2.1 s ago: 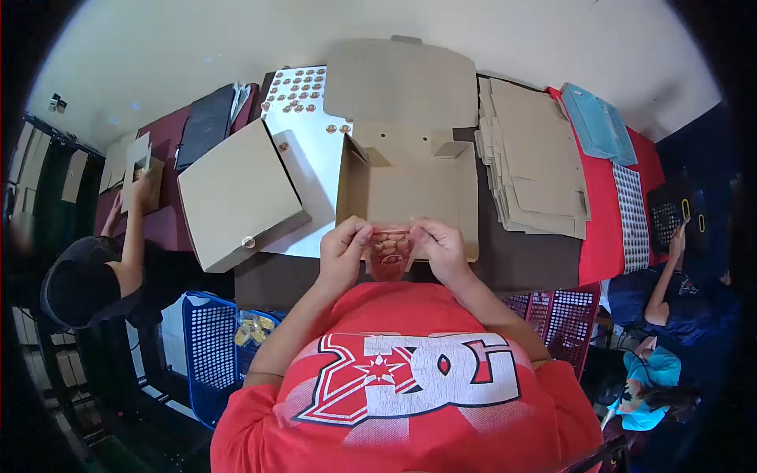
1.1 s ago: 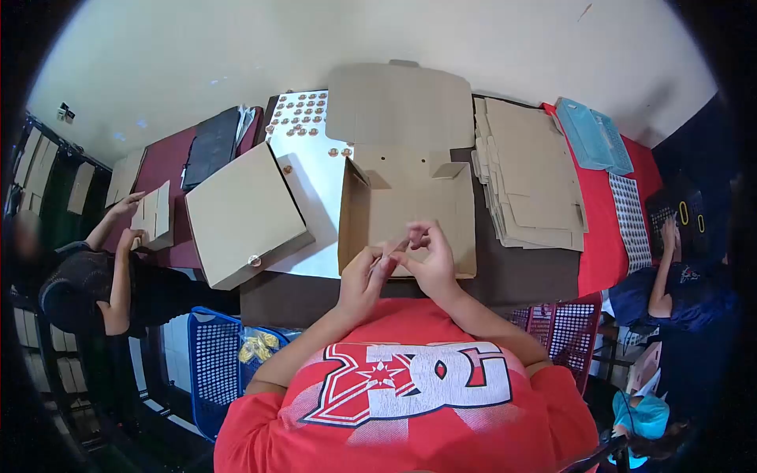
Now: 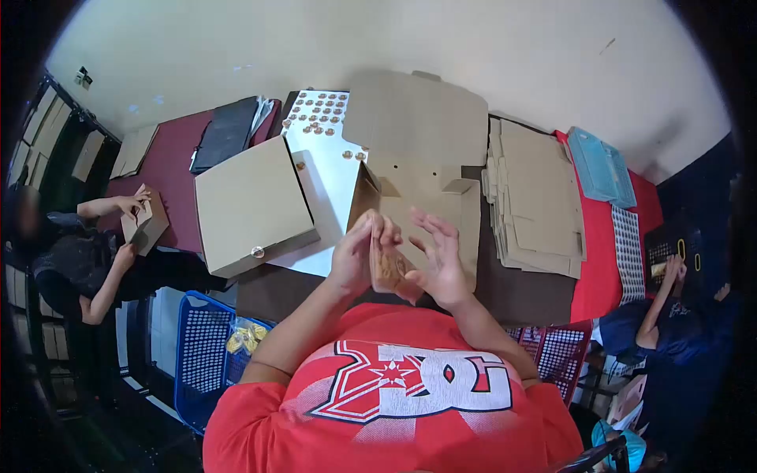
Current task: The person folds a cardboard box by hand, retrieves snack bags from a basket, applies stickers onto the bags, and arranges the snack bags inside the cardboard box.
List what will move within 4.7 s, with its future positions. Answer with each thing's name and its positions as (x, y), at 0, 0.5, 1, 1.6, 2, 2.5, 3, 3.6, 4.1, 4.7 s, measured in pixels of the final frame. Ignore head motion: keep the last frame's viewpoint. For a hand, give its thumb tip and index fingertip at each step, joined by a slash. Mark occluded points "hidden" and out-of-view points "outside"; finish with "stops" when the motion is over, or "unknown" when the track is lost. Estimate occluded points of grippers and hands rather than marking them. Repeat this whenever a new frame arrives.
clear zip bag of brown snacks: (386, 263) (395, 264) (400, 274) (401, 241) (398, 246) (406, 251) (399, 254) (386, 242) (373, 251) (377, 246)
left hand: (370, 217)/(378, 232) (352, 230)/(381, 230) (384, 241)/(392, 244) (407, 248)/(384, 222) (387, 235)/(389, 226) (385, 232)/(397, 230) (398, 242)/(397, 227) (367, 279)/(342, 241) (370, 289)/(354, 251) (388, 198)/(381, 193)
right hand: (406, 274)/(429, 217) (406, 249)/(414, 239) (410, 242)/(412, 244) (419, 248)/(404, 241) (420, 246)/(406, 234) (425, 240)/(405, 250) (391, 271)/(398, 243) (376, 252)/(381, 238) (370, 268)/(390, 252) (418, 256)/(429, 250)

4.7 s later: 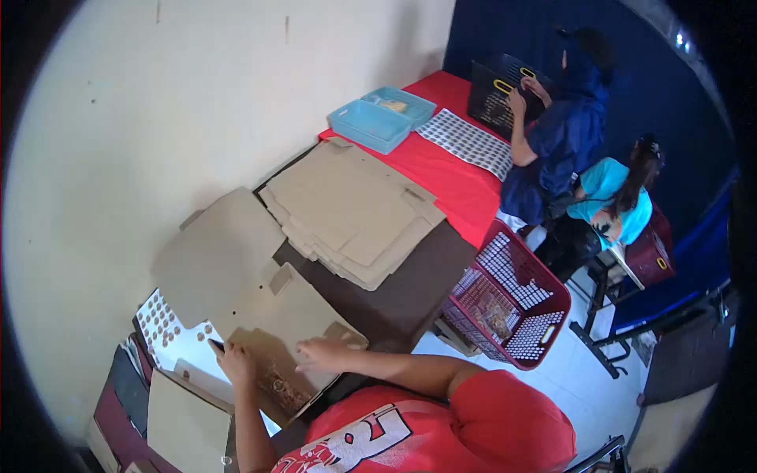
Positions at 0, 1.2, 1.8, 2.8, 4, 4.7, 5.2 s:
clear zip bag of brown snacks: hidden (512, 300) (503, 309) (506, 255) (341, 472) (300, 379) (298, 365)
left hand: (246, 347)/(240, 347) (387, 280)/(385, 263) (505, 307)/(500, 304) (503, 260)/(497, 257) outside/(325, 466) (306, 384)/(285, 375) (294, 367)/(292, 365)
right hand: (300, 370)/(305, 354) (498, 307)/(497, 305) (504, 318)/(514, 316) (507, 260)/(499, 257) (360, 469)/(344, 455) (304, 368)/(303, 369) (304, 346)/(310, 353)

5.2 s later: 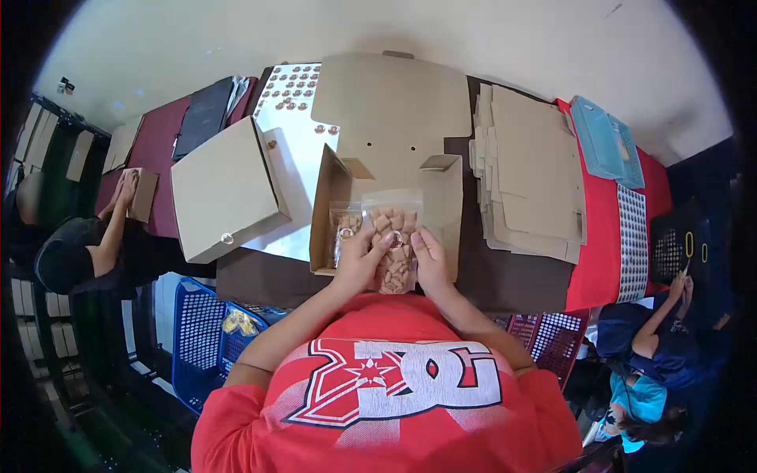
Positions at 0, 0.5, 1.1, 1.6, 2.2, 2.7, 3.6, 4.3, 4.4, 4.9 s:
clear zip bag of brown snacks: (395, 240) (380, 246) (389, 245) (394, 245) (384, 246) (396, 242) stops
left hand: (391, 239)/(387, 234) (361, 240)/(371, 237) (373, 237)/(378, 234) (396, 244)/(385, 228) (377, 226)/(381, 227) (401, 247)/(385, 222) (386, 231)/(390, 231) (400, 242)/(393, 224) (401, 239)/(398, 225) (384, 222)/(380, 218)
right hand: (415, 231)/(409, 241) (399, 235)/(395, 245) (389, 250)/(389, 234) (395, 261)/(399, 231) (379, 271)/(390, 234) (407, 239)/(403, 232) (405, 237)/(402, 231) (389, 271)/(404, 229) stops

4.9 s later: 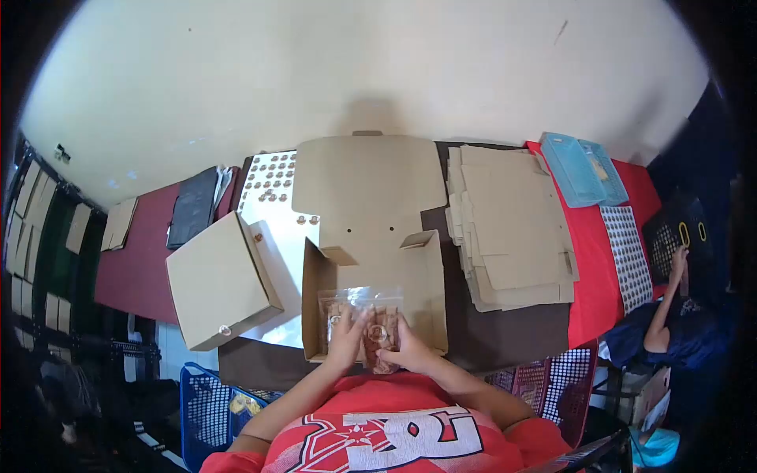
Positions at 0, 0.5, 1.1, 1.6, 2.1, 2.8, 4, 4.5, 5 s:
clear zip bag of brown snacks: (380, 331) (371, 338) (350, 344) (327, 337) (319, 340) (308, 309) (355, 322) (344, 329) (358, 329)
left hand: (364, 312)/(362, 308) (360, 321)/(359, 315) (339, 326)/(338, 328) (309, 314)/(302, 301) (303, 333)/(314, 326) (303, 319)/(307, 301) (319, 332)/(316, 309) (322, 340)/(320, 316) (405, 397)/(416, 388)
right hand: (376, 353)/(386, 311) (382, 325)/(386, 316) (364, 332)/(367, 332) (346, 323)/(340, 318) (321, 322)/(344, 311) (308, 332)/(319, 304) (352, 330)/(374, 315) (346, 333)/(362, 319) outside

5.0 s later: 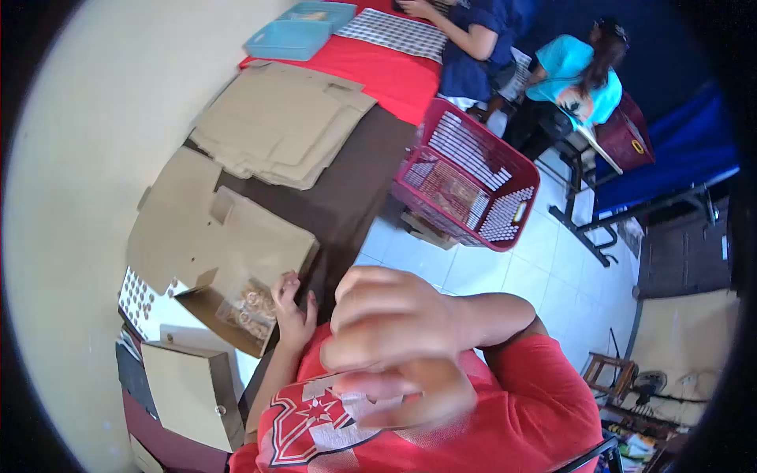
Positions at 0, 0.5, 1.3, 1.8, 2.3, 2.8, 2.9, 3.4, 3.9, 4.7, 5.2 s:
clear zip bag of brown snacks: hidden (447, 211) (447, 211) (445, 209) (495, 149) (472, 104) (440, 119) (259, 353) (241, 370) (223, 276) (218, 283)
left hand: (310, 294)/(297, 279) (444, 249)/(445, 233) (444, 192)/(443, 193) (436, 206)/(430, 196) (488, 156)/(483, 162) (469, 131)/(460, 128) (440, 150)/(429, 148) (264, 357)/(252, 352) (252, 370)/(238, 370) (230, 279)/(228, 280) (213, 293)/(228, 290)
right hand: (338, 378)/(333, 382) (499, 264)/(498, 252) (483, 216)/(480, 218) (455, 213)/(460, 218) (506, 171)/(512, 175) (492, 115)/(487, 106) (453, 127)/(445, 112) (265, 354)/(258, 332) (243, 365)/(238, 357) (227, 264)/(225, 259) (219, 275)/(219, 266)

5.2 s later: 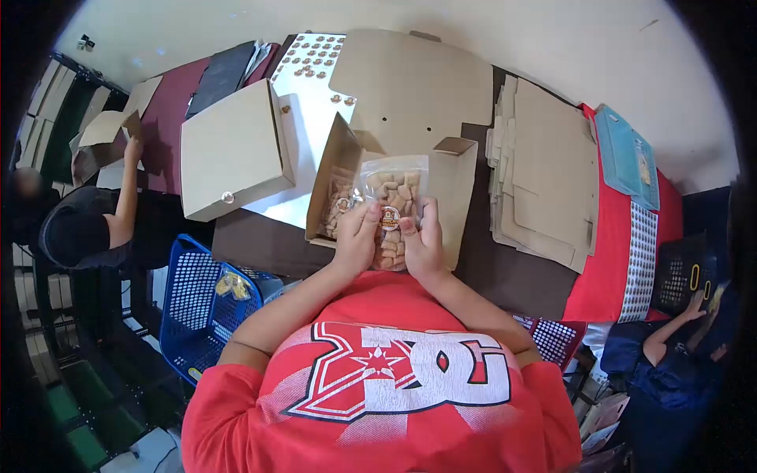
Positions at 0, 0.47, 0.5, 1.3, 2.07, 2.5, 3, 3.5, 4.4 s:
clear zip bag of brown snacks: (392, 213) (405, 213) (406, 213) (409, 224) (394, 229) (413, 247) (407, 242) (417, 203) (421, 206)
left hand: (377, 205)/(383, 217) (394, 206)/(394, 205) (396, 206)/(396, 205) (402, 213)/(405, 208) (386, 199)/(391, 207) (411, 221)/(408, 216) (394, 202)/(393, 211) (417, 221)/(412, 194) (393, 201)/(386, 175)
right hand: (403, 216)/(408, 200) (404, 220)/(396, 213) (404, 222)/(396, 215) (403, 239)/(398, 219) (384, 267)/(397, 219) (417, 223)/(423, 219) (441, 219)/(427, 217) (416, 217)/(426, 187) (452, 197)/(443, 194)

